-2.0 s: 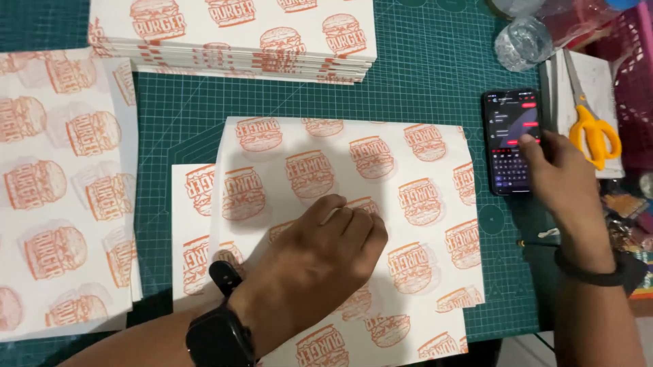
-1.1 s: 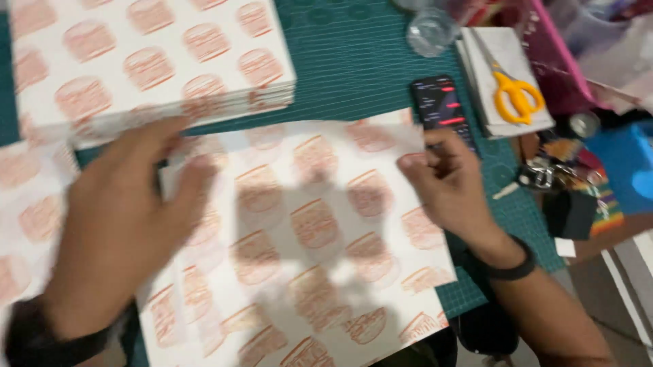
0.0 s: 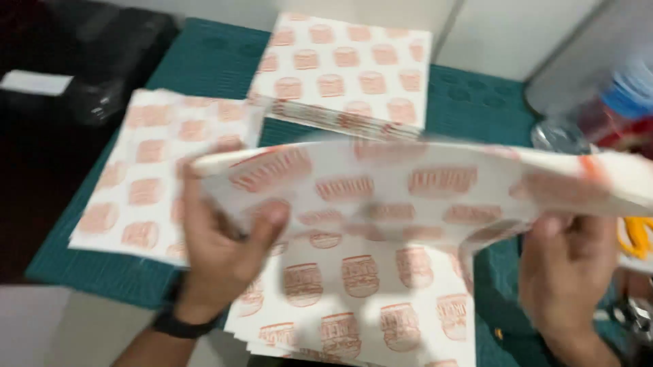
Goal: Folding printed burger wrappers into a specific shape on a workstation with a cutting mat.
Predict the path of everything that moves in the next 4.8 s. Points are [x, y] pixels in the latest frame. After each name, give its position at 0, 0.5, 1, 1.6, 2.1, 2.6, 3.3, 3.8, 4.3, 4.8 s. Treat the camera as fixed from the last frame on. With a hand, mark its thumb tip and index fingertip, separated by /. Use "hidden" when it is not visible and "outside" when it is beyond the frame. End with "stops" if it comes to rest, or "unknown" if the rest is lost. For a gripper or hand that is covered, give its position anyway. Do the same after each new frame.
bunch of burger-print wrappers: [398, 194] [381, 165] [175, 127] [122, 143] [130, 140] [139, 137] [186, 181] [102, 259] [114, 255] [129, 220]
loose pile of burger-print wrappers: [158, 173] [158, 173] [158, 173] [158, 173] [158, 173] [158, 173] [158, 173] [103, 264] [118, 258] [135, 222]
left hand: [282, 205]/[243, 156] [258, 203]/[261, 202] [105, 219]/[108, 212] [62, 234]/[70, 209] [1, 276]/outside [55, 328]/[40, 312] [72, 318]/[72, 309] [70, 325]/[70, 311] [95, 307]/[90, 303] [83, 290]/[81, 278]
right hand: [551, 219]/[567, 192] [496, 197]/[516, 179] [245, 24]/[252, 11] [156, 54]/[158, 47] unknown

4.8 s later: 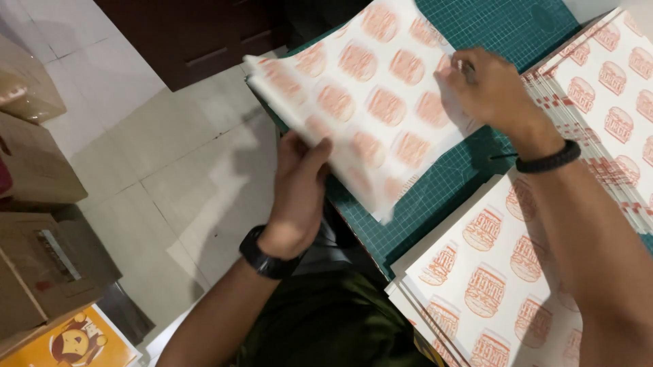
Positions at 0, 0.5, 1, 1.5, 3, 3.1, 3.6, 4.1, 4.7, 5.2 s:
bunch of burger-print wrappers: [369, 104] [366, 103] [380, 104] [397, 95] [316, 121] [323, 115] outside [410, 15] [498, 12] [456, 27]
loose pile of burger-print wrappers: [369, 108] [368, 107] [381, 107] [398, 97] hidden hidden hidden hidden hidden hidden
left hand: [320, 144]/[312, 127] [313, 143]/[311, 145] [359, 168]/[306, 129] [389, 161]/[335, 113] [256, 143]/[234, 125] [258, 130]/[237, 112] [307, 3]/outside [298, 3]/outside [333, 46]/outside [339, 34]/outside
right hand: [447, 70]/[450, 72] [439, 77]/[453, 57] [439, 80]/[453, 57] [439, 79]/[451, 57] [406, 85]/[431, 100] [408, 80]/[416, 92] [471, 42]/[411, 31] [498, 63]/[505, 28] [551, 57]/[565, 48] [534, 65]/[553, 74]

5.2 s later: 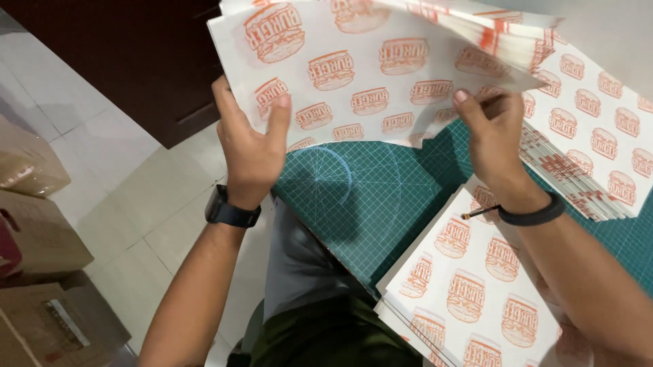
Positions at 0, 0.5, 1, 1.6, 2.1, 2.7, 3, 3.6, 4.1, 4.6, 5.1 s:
bunch of burger-print wrappers: [377, 73] [373, 79] [333, 129] [315, 147] [309, 144] [312, 144] [314, 147] [331, 177] [315, 154] [324, 144] [327, 104]
left hand: [279, 95]/[248, 71] [270, 96]/[249, 74] [264, 130]/[248, 121] [250, 149]/[237, 146] [250, 153]/[236, 146] [250, 154]/[237, 145] [251, 153]/[237, 147] [246, 143]/[237, 146] [193, 139]/[245, 132] [257, 156]/[243, 138] [245, 141]/[221, 124]
right hand: [455, 91]/[473, 95] [460, 90]/[468, 67] [401, 93]/[404, 88] [383, 211]/[382, 191] [385, 206]/[379, 185] [388, 194]/[395, 192] [407, 188]/[412, 183] unknown

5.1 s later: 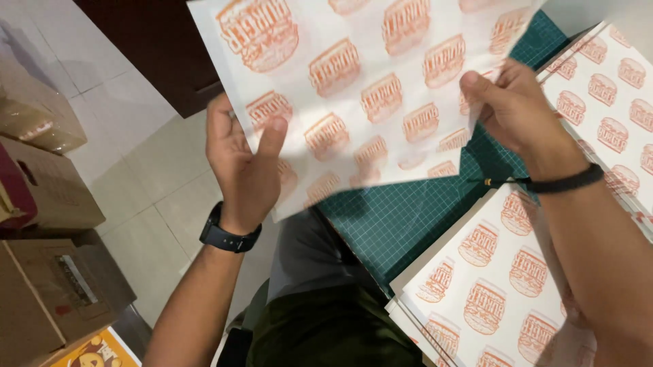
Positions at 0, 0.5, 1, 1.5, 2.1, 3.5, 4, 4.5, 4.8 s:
bunch of burger-print wrappers: [367, 87] [418, 61] [416, 51] [414, 68] [404, 78] [434, 62] [426, 68] stops
left hand: [278, 118]/[255, 97] [317, 97]/[264, 51] [300, 80]/[275, 62] [295, 86]/[268, 53] [297, 74]/[288, 51] [312, 83]/[303, 73] [314, 91]/[297, 52] [309, 87]/[292, 78] [310, 87]/[293, 87]
right hand: [464, 77]/[458, 79] [505, 84]/[545, 46] [508, 64]/[510, 48] [520, 80]/[524, 49] [497, 80]/[491, 76] [512, 88]/[525, 93] [503, 101]/[525, 80] [508, 104]/[519, 74] [508, 101]/[521, 71]

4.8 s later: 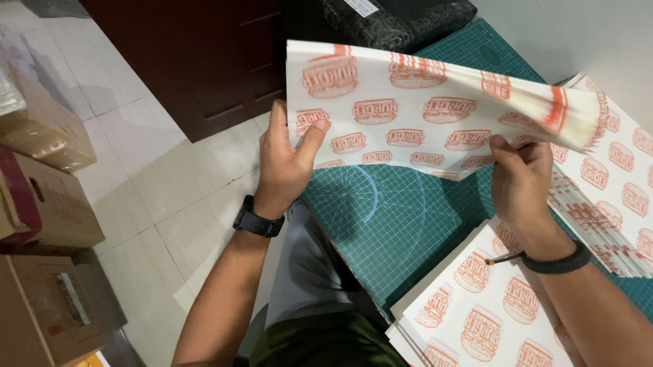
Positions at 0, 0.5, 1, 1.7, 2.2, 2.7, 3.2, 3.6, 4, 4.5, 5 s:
bunch of burger-print wrappers: [423, 110] [437, 96] [412, 109] [411, 104] [413, 94] [414, 103] [413, 98] [415, 99] [533, 101] outside [625, 161]
left hand: [320, 122]/[305, 121] [326, 113]/[313, 102] [310, 120]/[304, 110] [318, 120]/[308, 114] [315, 112]/[302, 109] [313, 125]/[297, 117] stops
right hand: [494, 140]/[505, 114] [502, 130]/[519, 141] [498, 144]/[555, 132] [493, 140]/[510, 108] [501, 119]/[518, 129] [492, 129]/[509, 131] [496, 128]/[507, 115] [496, 127]/[504, 131] outside outside outside

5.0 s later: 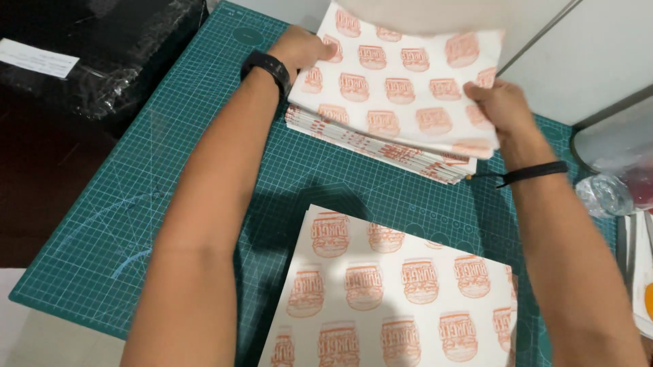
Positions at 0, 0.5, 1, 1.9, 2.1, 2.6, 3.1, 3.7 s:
bunch of burger-print wrappers: [400, 80] [403, 78] [400, 79] [400, 84] [400, 84] [393, 81] [386, 83] [385, 92]
left hand: [336, 43]/[312, 40] [295, 33]/[285, 33] [303, 114]/[290, 82] [305, 113]/[292, 78] [309, 114]/[288, 72] [308, 115]/[294, 76] [304, 112]/[294, 78] [292, 100]/[289, 76]
right hand: [466, 86]/[465, 82] [461, 89]/[462, 86] [460, 89]/[461, 88] [459, 79]/[461, 87] [459, 80]/[459, 87] [512, 72]/[525, 66] [424, 159]/[433, 143] [422, 157]/[435, 146]

